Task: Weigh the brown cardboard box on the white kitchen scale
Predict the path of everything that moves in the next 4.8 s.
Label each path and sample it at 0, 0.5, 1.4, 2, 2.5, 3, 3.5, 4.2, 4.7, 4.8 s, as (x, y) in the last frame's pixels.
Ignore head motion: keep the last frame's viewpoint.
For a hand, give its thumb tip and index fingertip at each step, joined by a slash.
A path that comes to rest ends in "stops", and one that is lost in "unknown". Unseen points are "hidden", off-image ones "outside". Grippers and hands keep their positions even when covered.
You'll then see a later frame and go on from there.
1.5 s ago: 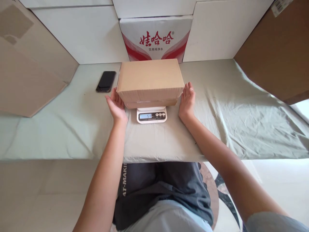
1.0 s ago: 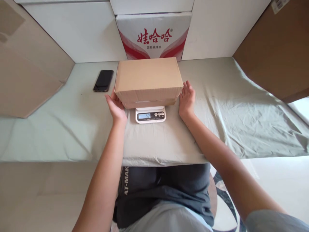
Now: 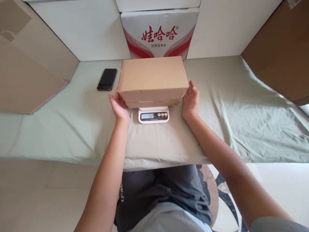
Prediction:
brown cardboard box: (153, 82) (153, 81) (150, 53) (153, 65) (152, 66) (152, 66) (152, 66) (153, 50) (148, 80) (151, 80)
left hand: (102, 91)/(122, 84) (106, 99)/(126, 87) (96, 63)/(123, 62) (120, 67)/(134, 68) (119, 67)/(134, 69) (116, 72)/(127, 67) (122, 69)/(134, 72) (120, 78)/(129, 70) (124, 105)/(125, 93) (125, 105)/(128, 94)
right hand: (194, 85)/(188, 78) (187, 91)/(180, 78) (193, 49)/(177, 44) unknown

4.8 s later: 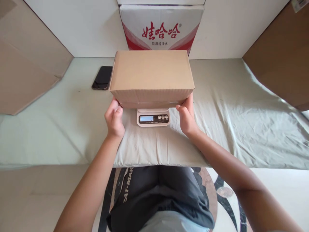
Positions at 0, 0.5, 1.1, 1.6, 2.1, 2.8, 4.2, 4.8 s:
left hand: (123, 107)/(126, 94) (126, 109)/(128, 95) (127, 108)/(128, 99) (127, 108)/(128, 97) (122, 107)/(123, 92) (116, 103)/(117, 89) (119, 104)/(121, 89) (108, 103)/(123, 91)
right hand: (174, 105)/(177, 82) (176, 106)/(180, 84) (177, 106)/(180, 85) (177, 105)/(181, 82) (188, 100)/(193, 78) (195, 91)/(189, 78) (197, 94)/(189, 79) (197, 95)/(185, 78)

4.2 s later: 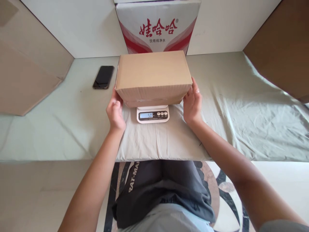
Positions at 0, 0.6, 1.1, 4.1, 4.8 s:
brown cardboard box: (153, 79) (153, 79) (153, 79) (148, 59) (153, 69)
left hand: (119, 101)/(121, 87) (108, 100)/(123, 89) (109, 100)/(124, 91) (114, 64)/(126, 65) (109, 93)/(126, 84)

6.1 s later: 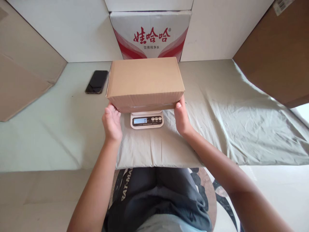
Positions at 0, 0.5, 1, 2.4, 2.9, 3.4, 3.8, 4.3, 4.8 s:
left hand: (105, 106)/(120, 96) (104, 105)/(122, 96) (100, 105)/(116, 93) (92, 105)/(112, 92) (93, 104)/(111, 91) (91, 105)/(110, 92) (96, 104)/(112, 91) (103, 106)/(116, 91) (100, 102)/(115, 89)
right hand: (177, 102)/(172, 84) (177, 102)/(172, 83) (183, 99)/(179, 81) (192, 92)/(182, 82) (192, 93)/(182, 83) (190, 94)/(182, 83) (188, 97)/(182, 83) (184, 100)/(176, 82) (183, 98)/(174, 82)

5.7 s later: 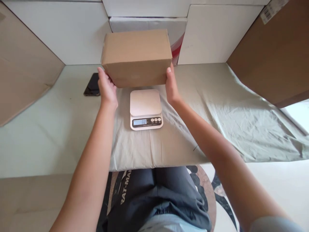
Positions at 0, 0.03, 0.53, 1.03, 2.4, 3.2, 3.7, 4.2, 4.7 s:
brown cardboard box: (137, 59) (138, 59) (142, 69) (142, 70) (144, 70) (144, 68) (147, 83) (145, 86) (145, 87)
right hand: (169, 65)/(161, 52) (168, 66)/(160, 53) (166, 71)/(161, 65) unknown

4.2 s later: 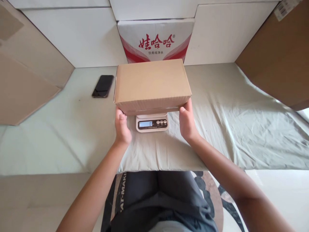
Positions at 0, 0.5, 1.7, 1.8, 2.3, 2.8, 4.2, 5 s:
left hand: (120, 115)/(127, 98) (118, 114)/(127, 98) (106, 109)/(112, 94) (103, 106)/(109, 94) (93, 102)/(109, 92) (92, 100)/(112, 92) (96, 97)/(115, 91) (96, 97)/(114, 91)
right hand: (179, 107)/(177, 88) (177, 107)/(177, 89) (199, 95)/(192, 83) (199, 95)/(192, 85) (196, 95)/(190, 87) (196, 94)/(188, 86) (194, 94)/(183, 88) (194, 94)/(183, 91)

